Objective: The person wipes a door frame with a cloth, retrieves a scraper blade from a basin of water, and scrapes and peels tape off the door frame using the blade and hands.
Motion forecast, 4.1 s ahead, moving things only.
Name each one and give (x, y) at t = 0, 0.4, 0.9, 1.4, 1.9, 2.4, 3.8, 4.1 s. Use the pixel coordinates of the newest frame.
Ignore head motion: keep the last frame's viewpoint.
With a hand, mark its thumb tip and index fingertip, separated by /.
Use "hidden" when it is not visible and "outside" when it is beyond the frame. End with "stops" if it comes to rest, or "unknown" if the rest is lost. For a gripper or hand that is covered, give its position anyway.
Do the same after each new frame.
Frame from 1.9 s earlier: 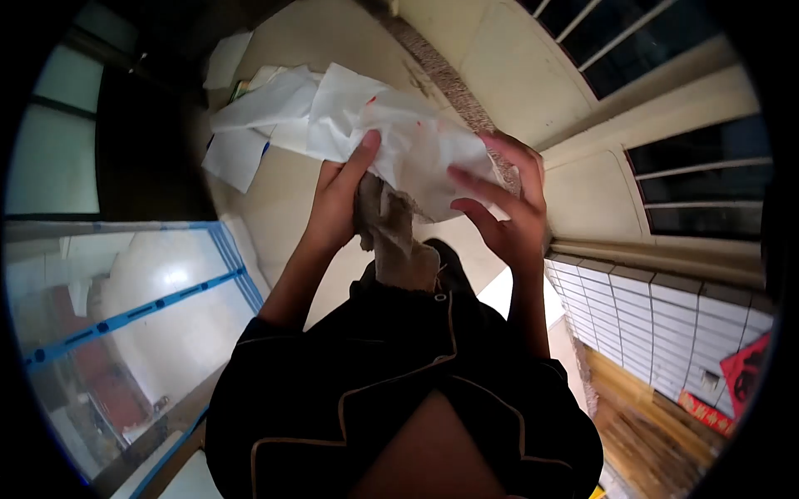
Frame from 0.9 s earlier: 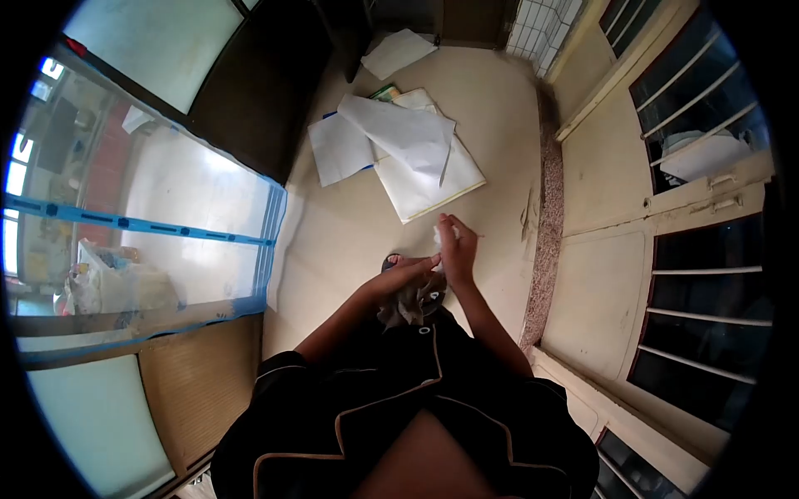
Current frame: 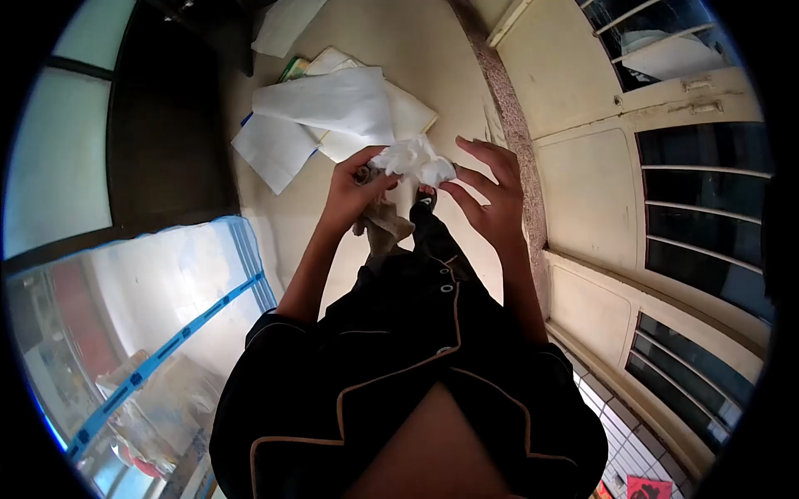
white paper sheet: (412, 160) (423, 165) (324, 81) hidden hidden hidden hidden hidden
grey-brown cloth: (381, 222) (415, 202) (331, 166) (549, 94) (636, 107) (710, 108) hidden hidden
left hand: (395, 178)/(391, 155) (436, 145)/(437, 151) (333, 133)/(333, 145) (555, 77)/(555, 83) (637, 94)/(635, 93) (703, 87)/(700, 83) unknown
right hand: (448, 185)/(455, 172) (455, 149)/(453, 140) (490, 154)/(484, 156) (553, 89)/(550, 96) (644, 109)/(647, 118) (707, 110)/(714, 117) unknown

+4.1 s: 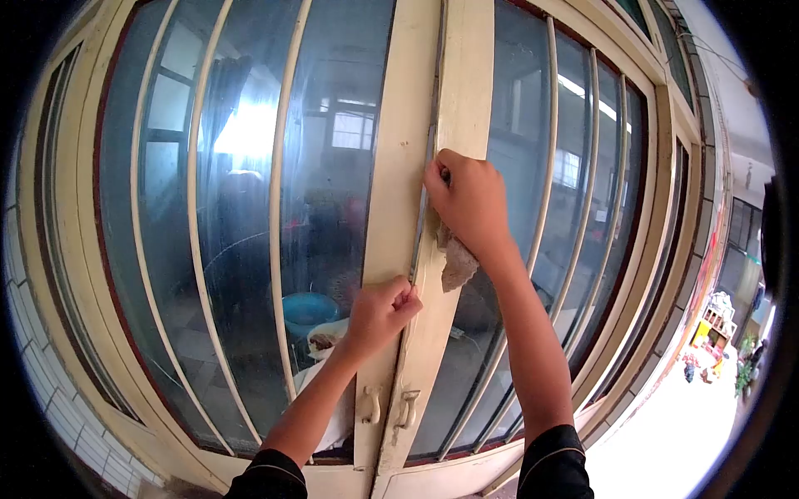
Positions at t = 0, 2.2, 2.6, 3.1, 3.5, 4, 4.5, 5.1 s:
grey-brown cloth: (456, 259) hidden hidden hidden hidden (396, 389) (398, 375) (398, 375)
cream barred glass door with paper patch: (250, 225) (214, 359) (229, 332) (243, 318) (269, 312) (286, 326) (300, 313) (300, 313)
left hand: (417, 297)/(405, 301) (319, 338)/(316, 310) (298, 327)/(301, 312) (290, 327)/(294, 319) (298, 321)/(297, 312) (294, 329)/(283, 321) (337, 354)/(335, 350) (335, 368)/(333, 367)
right hand: (435, 167)/(441, 178) outside outside outside (375, 495)/(384, 498) (393, 377)/(400, 371) (371, 359)/(367, 351) (376, 363)/(371, 350)

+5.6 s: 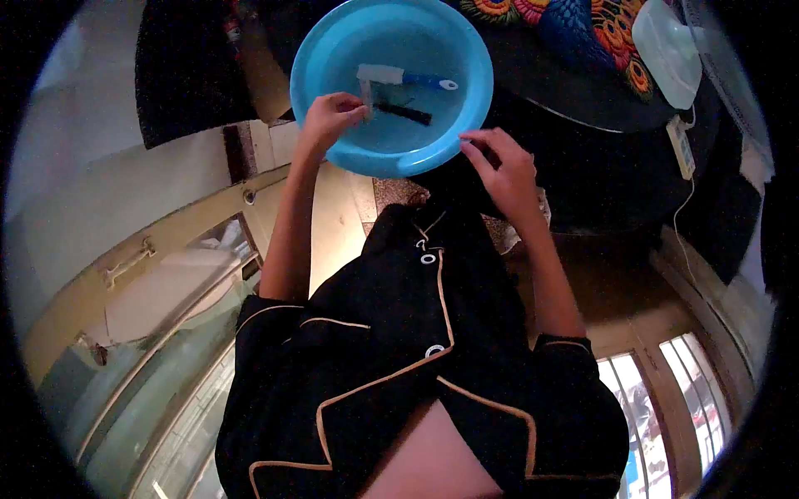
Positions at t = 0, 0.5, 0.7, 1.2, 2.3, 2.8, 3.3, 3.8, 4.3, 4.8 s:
metal scraper blade: (366, 95) (365, 99) (387, 96) (350, 164) (468, 394) outside outside outside outside outside
cream barred glass door: (637, 418) (637, 418) (637, 418) (637, 418) (637, 418) (637, 418) (619, 399) (612, 455) (592, 493) outside
left hand: (366, 113)/(357, 107) (376, 117)/(375, 119) (374, 118)/(376, 120) (325, 140)/(326, 131) (275, 219)/(278, 209) outside/(428, 498) outside outside outside outside
right hand: (466, 152)/(464, 131) (387, 120)/(391, 117) (397, 106)/(403, 103) (363, 202)/(369, 205) (462, 400)/(460, 399) outside outside outside outside outside

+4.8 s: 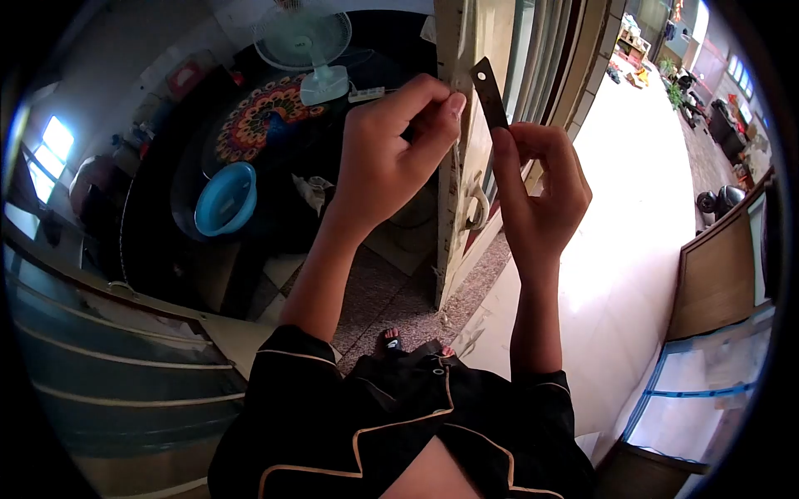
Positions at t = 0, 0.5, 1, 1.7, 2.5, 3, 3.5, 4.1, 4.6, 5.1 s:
metal scraper blade: (489, 95) (486, 83) (478, 96) (470, 138) (463, 201) (464, 196) (461, 211) (459, 228) (459, 231) (453, 230)
cream barred glass door: (506, 87) (511, 78) (503, 137) stops
clear tape strip: (459, 100) (462, 98) (461, 97) (459, 143) (459, 182) (455, 197) (453, 205) (452, 211) (459, 222) (451, 232)
left hand: (459, 106)/(452, 117) (463, 109)/(457, 113) (462, 109)/(457, 111) (461, 153)/(450, 149) (450, 184)/(445, 179) (452, 203)/(448, 197) (447, 205)/(445, 199) (441, 209)/(439, 203) (456, 223)/(446, 218) (447, 227)/(445, 222)
right hand: (499, 138)/(509, 136) (492, 125)/(504, 124) (493, 139)/(502, 134) (489, 166)/(497, 163) (478, 220)/(483, 208) (471, 207)/(481, 202) (483, 239)/(483, 227) (477, 247)/(474, 233) (472, 249)/(467, 234) (469, 245)/(462, 234)

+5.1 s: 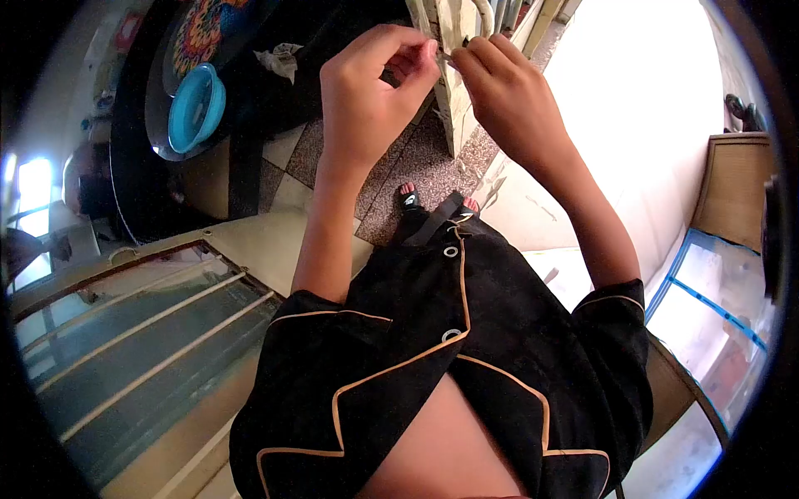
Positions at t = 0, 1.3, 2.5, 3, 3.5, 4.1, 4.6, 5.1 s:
metal scraper blade: (446, 56) (501, 153) (607, 52) (567, 76) (479, 18) outside hidden hidden
clear tape strip: (436, 50) outside outside outside outside hidden hidden outside
left hand: (433, 50)/(428, 43) (354, 27)/outside (557, 82)/(561, 63) (513, 73)/(527, 33) (445, 36)/(430, 14) (314, 43)/outside (325, 66)/(377, 31) (312, 12)/outside
right hand: (474, 77)/(460, 60) (520, 155)/(521, 154) (589, 104)/(559, 75) (581, 73)/(535, 43) (563, 49)/(606, 21) unknown

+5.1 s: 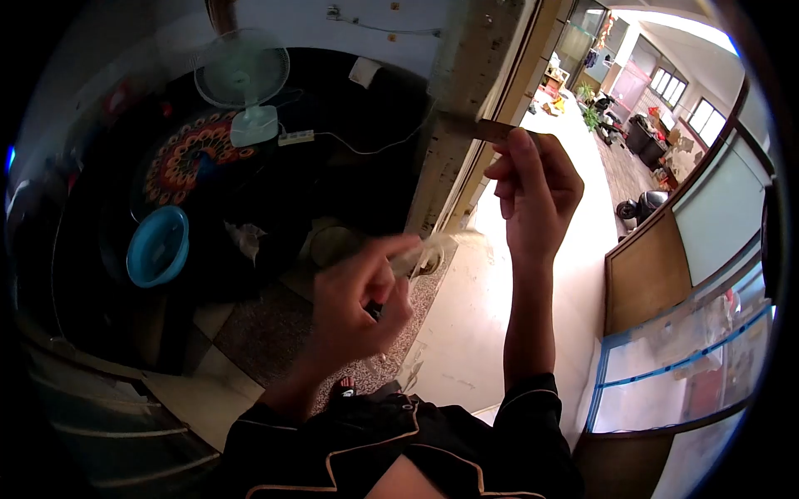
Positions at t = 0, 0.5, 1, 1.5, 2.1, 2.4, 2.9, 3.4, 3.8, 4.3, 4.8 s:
metal scraper blade: (481, 128) (491, 126) (491, 78) (503, 87) (516, 66) (516, 66) (508, 60) (507, 60) (522, 48) outside outside
cream barred glass door: (493, 106) (492, 141) (525, 99) (510, 118) (525, 100) (527, 105) (535, 119) (535, 114) (531, 108) (535, 97) (540, 92)
clear tape strip: (431, 249) (478, 122) (467, 83) (475, 103) (481, 101) (478, 109) (476, 106) (484, 108) (480, 98) (493, 77) (504, 66)
left hand: (411, 276)/(418, 250) (484, 111)/(476, 113) (489, 93)/(460, 86) (514, 40)/(486, 43) (509, 43)/(481, 53) (509, 46)/(478, 59) (515, 43)/(489, 53) (519, 49)/(492, 57) (510, 44)/(491, 51) (529, 32)/(504, 40) (533, 9)/(503, 16)
right hand: (522, 135)/(503, 143) (515, 135)/(493, 141) (536, 89)/(507, 106) (534, 99)/(505, 115) (546, 74)/(512, 80) (546, 78)/(510, 80) (527, 78)/(502, 74) (529, 78)/(505, 78) (546, 63)/(516, 67) (572, 6)/(539, 14) (583, 11)/(544, 20)

